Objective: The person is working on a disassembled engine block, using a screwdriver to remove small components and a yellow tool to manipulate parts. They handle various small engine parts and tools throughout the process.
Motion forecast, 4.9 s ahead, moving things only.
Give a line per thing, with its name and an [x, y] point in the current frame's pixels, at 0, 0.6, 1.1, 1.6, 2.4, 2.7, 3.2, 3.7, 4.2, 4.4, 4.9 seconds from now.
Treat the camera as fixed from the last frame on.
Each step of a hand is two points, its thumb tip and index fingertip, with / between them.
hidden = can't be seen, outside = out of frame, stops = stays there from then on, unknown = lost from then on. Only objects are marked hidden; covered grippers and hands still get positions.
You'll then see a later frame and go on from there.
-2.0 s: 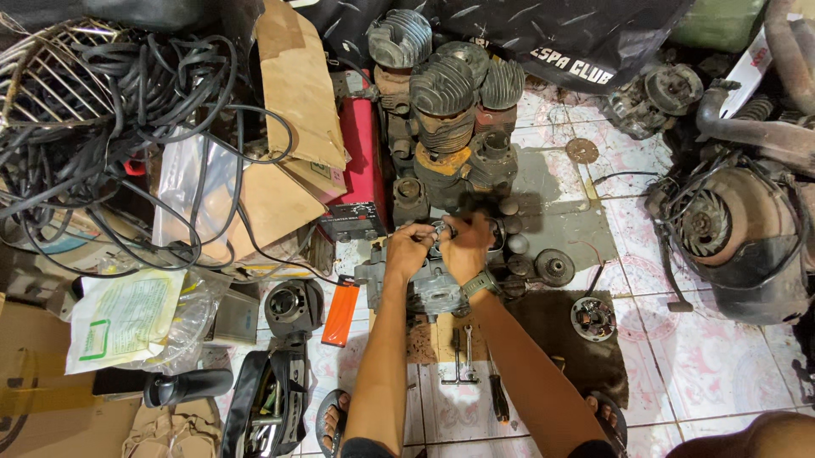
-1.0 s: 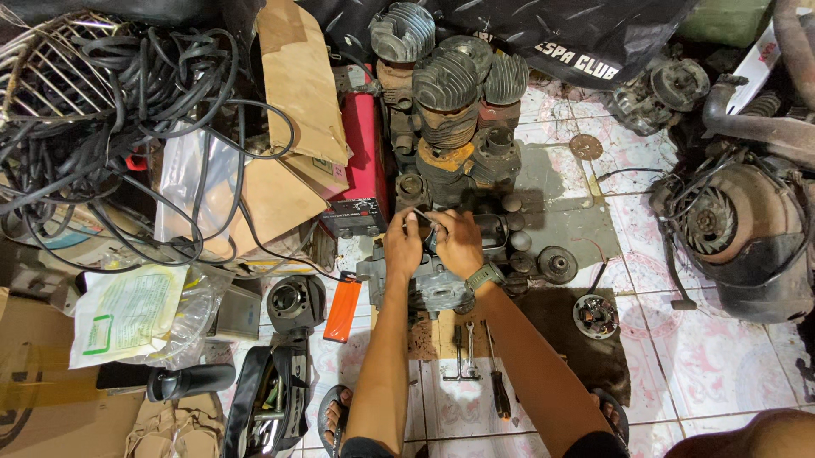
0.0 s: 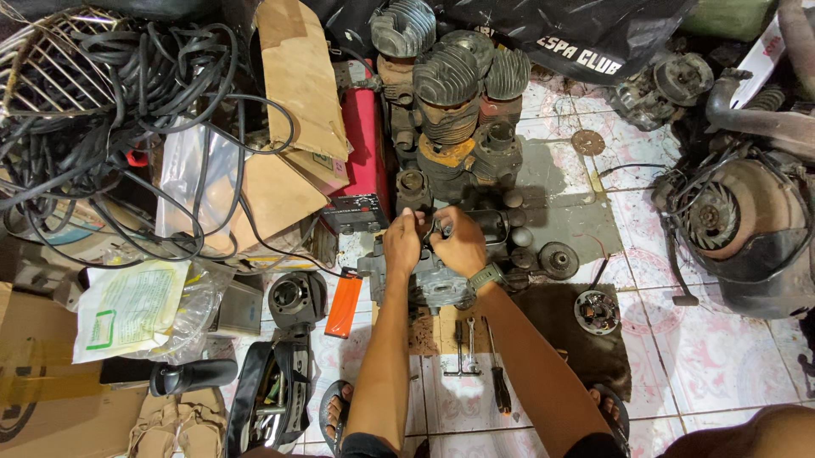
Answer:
stubby screwdriver: [430, 226] [441, 218] [443, 217] [442, 213] [447, 238] [471, 230] [449, 206] [440, 221] [429, 239] [441, 241] [478, 218]
left hand: [407, 210]/[425, 217] [434, 230]/[437, 222] [435, 230]/[437, 223] [402, 222]/[410, 214] [431, 227]/[433, 215] [420, 227]/[424, 218] [405, 225]/[409, 215] [398, 223]/[402, 214] [393, 221]/[402, 217] [398, 221]/[407, 218] [400, 221]/[409, 218]
right hand: [438, 235]/[437, 219] [450, 227]/[448, 218] [449, 225]/[451, 209] [436, 217]/[435, 205] [435, 243]/[437, 236] [458, 237]/[467, 229] [446, 204]/[446, 196] [418, 221]/[412, 213] [418, 241]/[426, 234] [437, 251]/[444, 238] [462, 219]/[469, 217]

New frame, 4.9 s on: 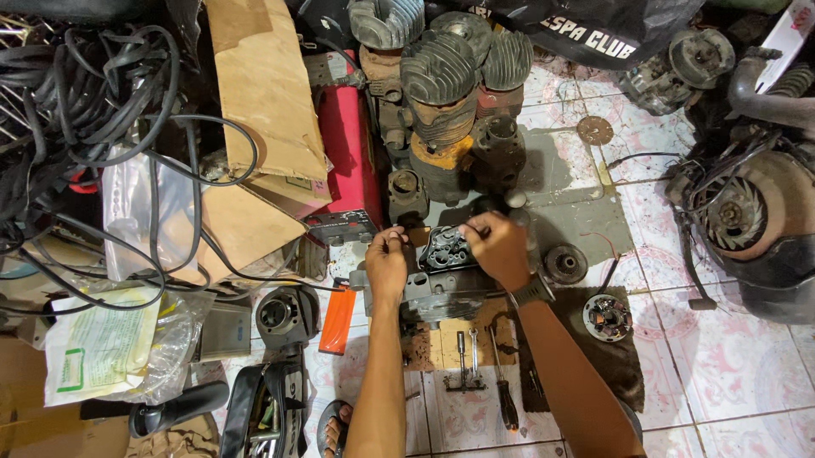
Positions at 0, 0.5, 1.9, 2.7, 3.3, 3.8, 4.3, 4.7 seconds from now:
stubby screwdriver: [479, 232] hidden [455, 218] [416, 256] [467, 251] [438, 216] [439, 229] [440, 239]
left hand: [392, 236]/[402, 231] [385, 235]/[396, 230] [392, 236]/[400, 232] [397, 237]/[404, 229] [426, 244]/[428, 233] [431, 247]/[433, 238] [411, 244]/[419, 233] [422, 252]/[433, 236]
right hand: [461, 233]/[469, 230] [418, 228]/[412, 220] [453, 225]/[454, 221] [411, 259]/[413, 252] [461, 255]/[454, 250] [437, 217]/[430, 211] [414, 249]/[411, 246] [423, 258]/[417, 253]

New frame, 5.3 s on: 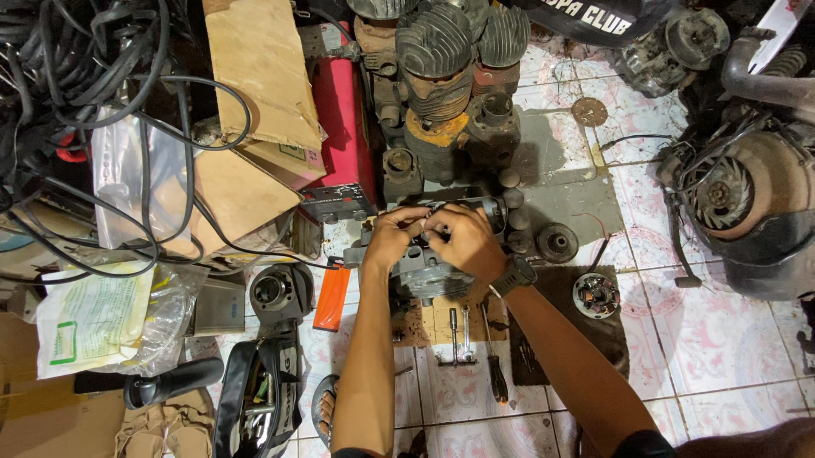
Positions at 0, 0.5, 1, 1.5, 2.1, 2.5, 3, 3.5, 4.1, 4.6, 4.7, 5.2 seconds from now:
stubby screwdriver: [437, 230] [442, 209] [438, 207] [448, 203] [459, 213] [458, 214] [459, 215] [454, 210] [445, 206] stops
right hand: [430, 237]/[428, 230] [449, 217]/[446, 208] [446, 212]/[444, 207] [454, 211]/[455, 204] [450, 212]/[451, 202] [450, 213]/[449, 204] [450, 214]/[448, 207] [443, 212]/[440, 203] [434, 206]/[432, 199] [434, 211]/[431, 203] [431, 215]/[430, 204] [428, 207]/[432, 201]

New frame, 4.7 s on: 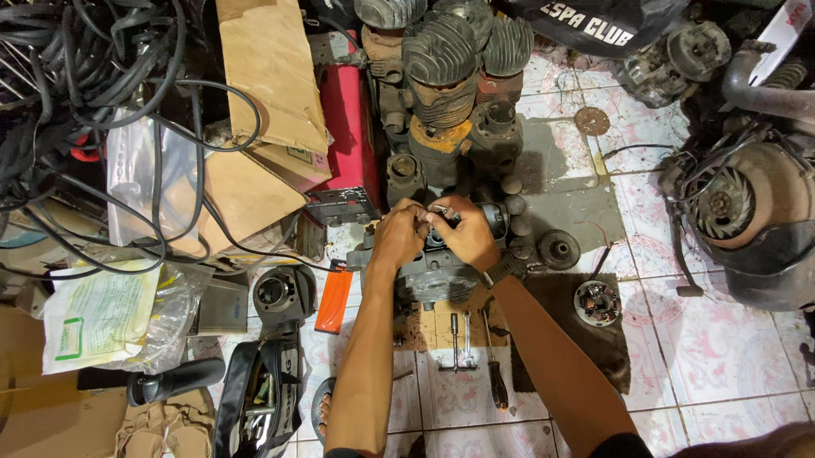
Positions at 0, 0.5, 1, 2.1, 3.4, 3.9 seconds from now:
stubby screwdriver: [446, 212] [446, 207] [447, 205] [453, 193] [563, 323] [559, 332]
left hand: [427, 227]/[424, 221] [428, 222]/[426, 215] [428, 223]/[428, 216] [432, 212]/[435, 205] [541, 343]/[537, 331] [512, 344]/[509, 341]
right hand: [433, 217]/[432, 207] [430, 210]/[434, 203] [430, 211]/[435, 203] [442, 195]/[443, 198] [560, 313]/[563, 325] [554, 320]/[555, 334]

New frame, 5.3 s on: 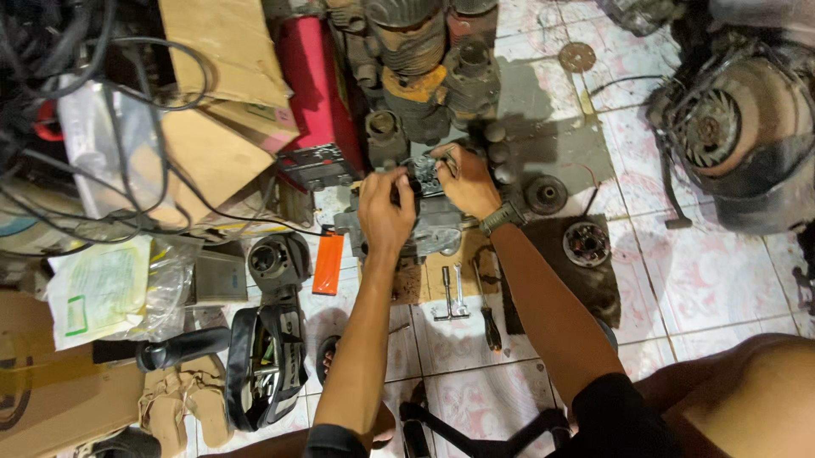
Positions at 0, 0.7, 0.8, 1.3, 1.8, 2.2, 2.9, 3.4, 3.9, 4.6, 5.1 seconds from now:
carburetor cover with yellow float: [428, 169] [419, 165] [420, 164] [426, 146] [465, 213] [490, 267] [483, 287] [485, 295] [481, 294] [394, 294] [312, 320]
left hand: [401, 177]/[405, 171] [394, 182]/[405, 169] [394, 182]/[405, 165] [390, 176]/[392, 160] [476, 230]/[455, 189] [495, 268]/[490, 245] [495, 289]/[486, 277] [495, 295]/[488, 287] [493, 293]/[484, 284] [385, 283]/[384, 280] [299, 314]/[298, 311]
right hand: [443, 164]/[434, 153] [422, 172]/[419, 154] [423, 169]/[419, 150] [430, 153]/[429, 135] [474, 208]/[469, 194] [513, 256]/[512, 266] [566, 298]/[571, 311] [570, 305]/[572, 312] [566, 296]/[568, 301] [448, 309]/[448, 306] [370, 349]/[369, 345]

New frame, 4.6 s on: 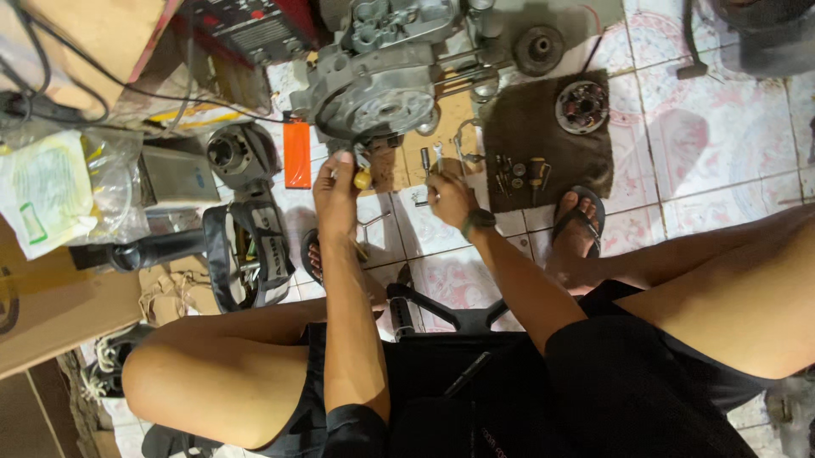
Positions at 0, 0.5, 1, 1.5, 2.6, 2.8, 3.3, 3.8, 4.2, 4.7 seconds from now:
carburetor cover with yellow float: [359, 169] [273, 204] [283, 187] [315, 157] [439, 141] [441, 138] [443, 148] stops
yellow utility knife: [360, 252] [360, 252] [334, 224] [362, 208] [612, 145] [678, 152] [562, 200] [551, 216] [554, 216] [547, 215]
left hand: [346, 157]/[346, 155] [257, 199]/[257, 196] [269, 185]/[265, 183] [296, 152]/[301, 144] [430, 159]/[415, 120] [434, 169]/[417, 139] [445, 172]/[424, 153] [449, 176]/[429, 153] stops
right hand: [429, 189]/[428, 186] [351, 237]/[352, 233] [326, 230]/[341, 225] [376, 233]/[366, 213] [554, 154]/[605, 108] [685, 153]/[661, 83] [560, 185]/[550, 158] [492, 184]/[513, 156] [491, 181]/[508, 154] [483, 178]/[503, 155]

